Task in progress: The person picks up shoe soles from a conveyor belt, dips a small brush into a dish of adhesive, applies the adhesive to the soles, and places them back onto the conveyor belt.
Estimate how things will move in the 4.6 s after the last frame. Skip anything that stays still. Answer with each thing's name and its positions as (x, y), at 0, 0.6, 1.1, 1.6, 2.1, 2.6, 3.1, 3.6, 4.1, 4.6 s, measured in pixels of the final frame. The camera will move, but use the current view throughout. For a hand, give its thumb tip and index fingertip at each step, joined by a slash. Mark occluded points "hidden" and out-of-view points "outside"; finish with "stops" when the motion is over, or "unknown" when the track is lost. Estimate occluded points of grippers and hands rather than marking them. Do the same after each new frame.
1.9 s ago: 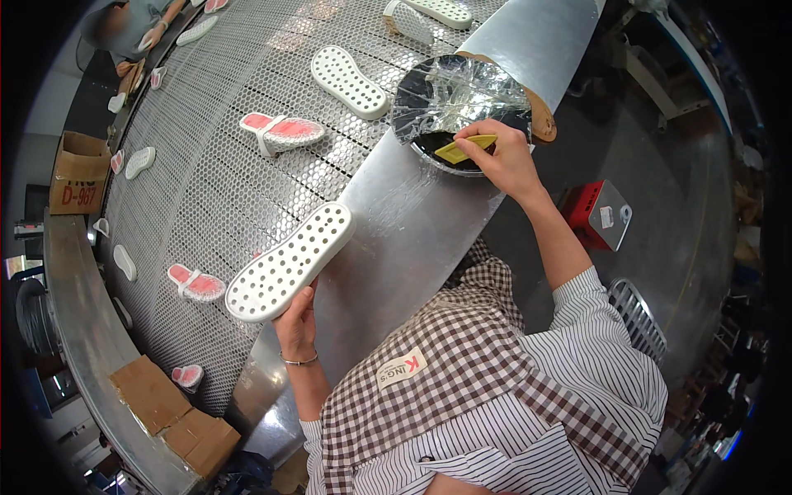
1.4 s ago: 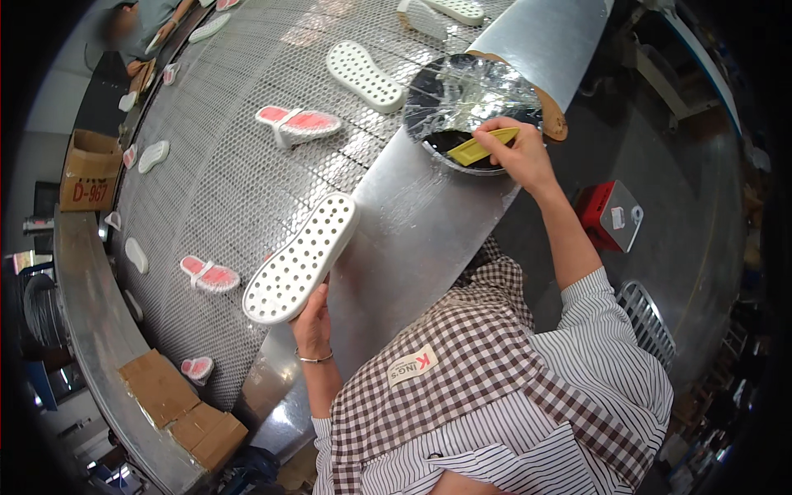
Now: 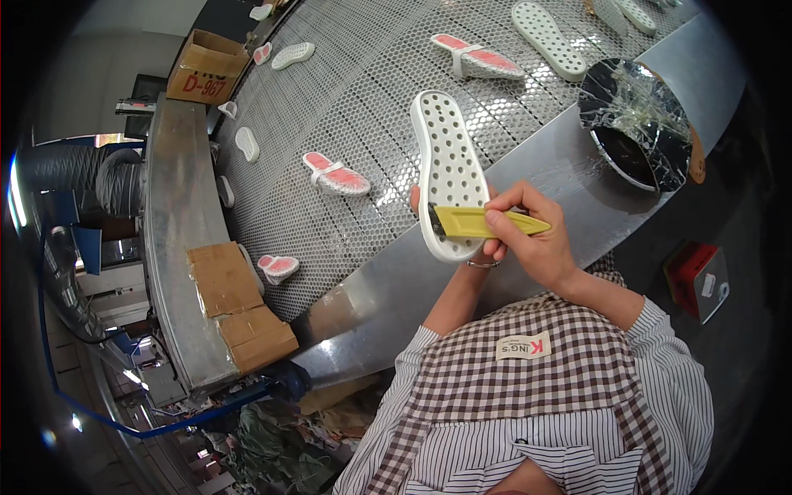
yellow adhesive brush: (485, 223) (477, 216) (500, 190) (468, 199) (476, 207) (471, 244) (478, 213) (496, 218) (488, 244) (505, 158)
white perforated shoe sole: (449, 173) (516, 171) (497, 189) (515, 193) (464, 185) (463, 177) (461, 174) (457, 175) (442, 172) (482, 200)
left hand: (408, 188)/(487, 172) (529, 220)/(521, 211) (513, 231)/(501, 184) (514, 252)/(502, 212) (399, 200)/(449, 172) (404, 183)/(450, 160) (400, 184)/(448, 158) (395, 190)/(439, 158) (384, 192)/(419, 156) (418, 202)/(469, 177)
right hand: (494, 212)/(495, 210) (480, 210)/(483, 208) (498, 179)/(498, 175) (465, 183)/(468, 182) (473, 196)/(473, 194) (488, 256)/(478, 251) (483, 199)/(483, 196) (500, 216)/(501, 210) (500, 243)/(503, 239) (517, 161)/(519, 152)

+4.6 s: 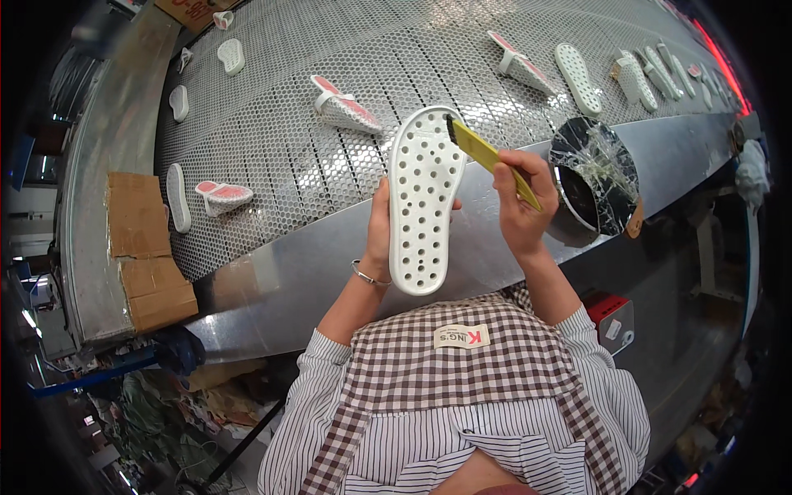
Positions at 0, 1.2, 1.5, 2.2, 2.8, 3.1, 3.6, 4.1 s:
yellow adhesive brush: (490, 160) (533, 189) (513, 193) (503, 200) (612, 214) (594, 208) (587, 208) (521, 187)
white perforated shoe sole: (424, 199) (456, 82) stops
white perforated shoe sole: (178, 197) (178, 197) (178, 197) (197, 223) (219, 226) (382, 205) (470, 200) (470, 200)
left hand: (385, 176)/(440, 169) (365, 128)/(364, 106) (229, 219)/(222, 214) (214, 218)/(195, 231) (201, 226)/(204, 220) (316, 201)/(348, 186) (388, 185)/(432, 186) (402, 193)/(447, 199)
right hand: (500, 166)/(505, 159) (548, 198)/(555, 190) (529, 199)/(532, 190) (517, 203)/(521, 191) (618, 211)/(617, 210) (599, 204)/(600, 201) (592, 201)/(590, 201) (535, 183)/(534, 182)

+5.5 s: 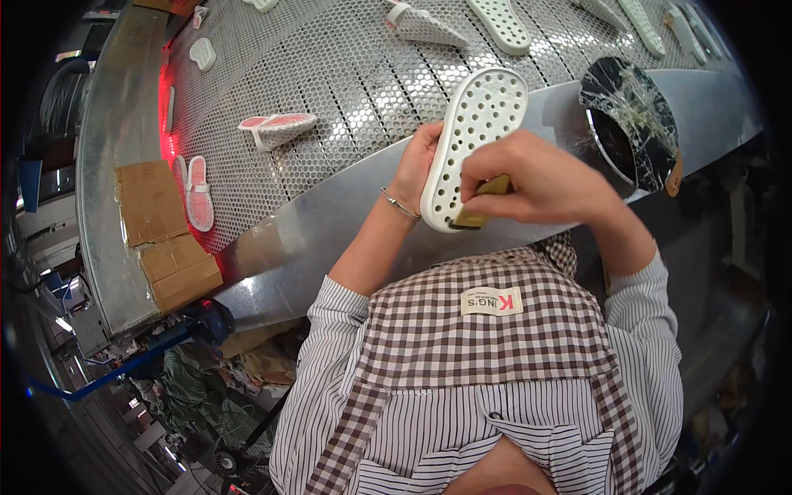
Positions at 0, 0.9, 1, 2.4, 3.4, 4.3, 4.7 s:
yellow adhesive brush: (480, 202) (615, 113) (623, 119) (526, 119) (441, 159) (448, 142) (443, 117)
white perforated shoe sole: (471, 146) (432, 140) (427, 136) (419, 147) (418, 99) (473, 134) (466, 127)
left hand: (446, 126)/(487, 127) (388, 126)/(440, 124) (380, 126)/(430, 120) (440, 208)/(433, 176) (398, 140)/(442, 142) (483, 189)/(480, 153) (474, 181)/(469, 140)
right hand: (473, 191)/(476, 186) (606, 114)/(607, 102) (620, 119)/(622, 109) (543, 116)/(538, 113) (451, 147)/(447, 149) (448, 132)/(448, 121) (440, 103)/(440, 105)

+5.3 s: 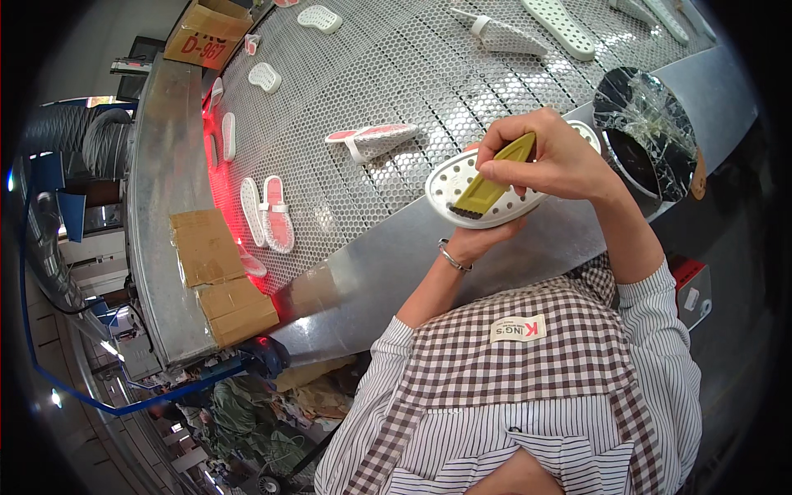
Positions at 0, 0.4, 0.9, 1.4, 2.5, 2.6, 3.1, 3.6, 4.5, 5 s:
yellow adhesive brush: (493, 178) (484, 170) (560, 134) (509, 115) (484, 202) (483, 204) (498, 171) (501, 167) (611, 153) (590, 152)
white perforated shoe sole: (510, 177) (516, 183) (447, 156) (483, 187) (442, 163) (434, 161) (421, 164) (449, 176) (458, 29) (458, 29)
white perforated shoe sole: (252, 210) (252, 210) (252, 210) (252, 210) (252, 210) (252, 210) (252, 210) (252, 210) (252, 210) (268, 191)
left hand: (520, 226)/(515, 185) (522, 233)/(517, 190) (415, 184)/(437, 139) (430, 172)/(487, 158) (382, 171)/(424, 138) (375, 176)/(413, 141) (360, 185)/(386, 146) (386, 176)/(430, 147) (316, 124)/(323, 113) (283, 193)/(272, 205)
right hand: (488, 168)/(487, 164) (479, 164)/(481, 160) (578, 126)/(571, 118) (511, 133)/(511, 126) (494, 207)/(490, 194) (494, 210)/(490, 197) (528, 160)/(503, 159) (544, 149)/(513, 179) (631, 164)/(623, 138) (619, 154)/(611, 141)

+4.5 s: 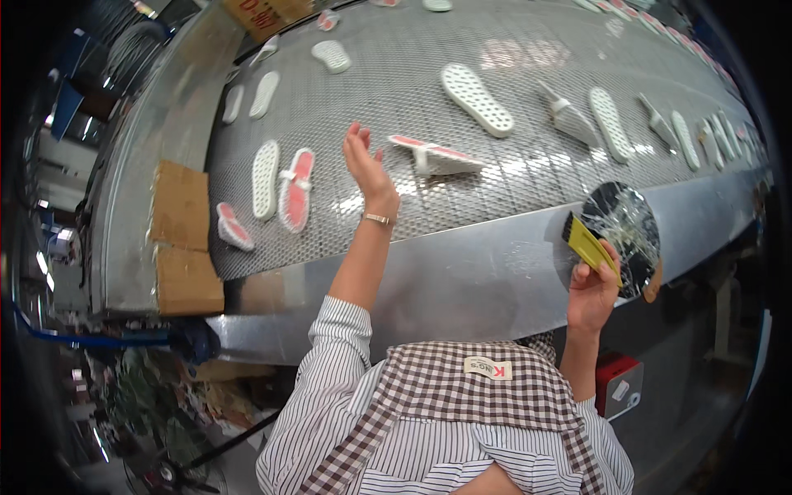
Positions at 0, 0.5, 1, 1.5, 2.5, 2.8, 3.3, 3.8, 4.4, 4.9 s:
yellow adhesive brush: (590, 247) (574, 243) (632, 264) (608, 261) (559, 249) (532, 233) (508, 245) (482, 295) (542, 265) (587, 240)
white perforated shoe sole: (265, 178) (268, 177) (221, 150) (473, 221) (490, 252) (494, 257) (491, 262) (482, 243) (492, 270) (456, 243)
left hand: (351, 136)/(356, 129) (272, 186)/(256, 193) (243, 163)/(219, 164) (406, 224)/(434, 208) (441, 245)/(476, 249) (448, 246)/(482, 251) (448, 245)/(482, 251) (451, 229)/(485, 233) (453, 244)/(485, 258) (417, 234)/(443, 232)
right hand: (605, 259)/(603, 238) (597, 249)/(593, 238) (640, 267)/(641, 260) (614, 257)/(614, 256) (570, 247)/(570, 244) (535, 236)/(539, 230) (515, 245)/(515, 243) (488, 287)/(488, 287) (468, 308)/(466, 304) (588, 240)/(590, 232)

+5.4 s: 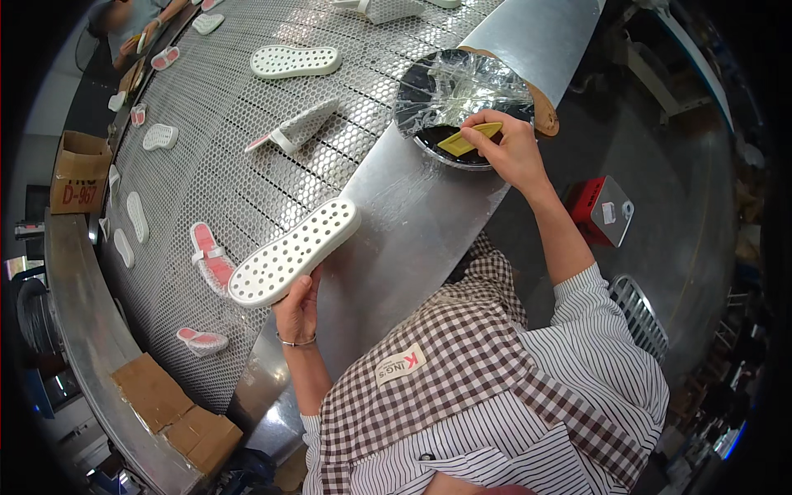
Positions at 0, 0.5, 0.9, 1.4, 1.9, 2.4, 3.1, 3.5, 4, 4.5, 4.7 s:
yellow adhesive brush: (468, 140) (432, 160) (365, 194) (345, 222) (315, 297) (305, 278) (300, 263) (315, 249) (345, 273) (363, 288) (346, 230)
white perforated shoe sole: (295, 252) (295, 261) (306, 272) (312, 266) (278, 249) (330, 227) (330, 237) (330, 243) (305, 254) (315, 253) (330, 251)
left hand: (306, 279)/(285, 252) (325, 286)/(294, 262) (351, 291)/(332, 276) (315, 285)/(315, 252) (266, 274)/(306, 235) (352, 255)/(346, 222) unknown
right hand: (466, 132)/(467, 128) (444, 142)/(445, 144) (374, 182)/(377, 180) (352, 210)/(356, 209) (316, 285)/(319, 281) (301, 272)/(308, 268) (294, 256)/(297, 251) (311, 247)/(313, 240) (348, 261)/(344, 253) (362, 279)/(362, 272) (348, 224)/(348, 218)

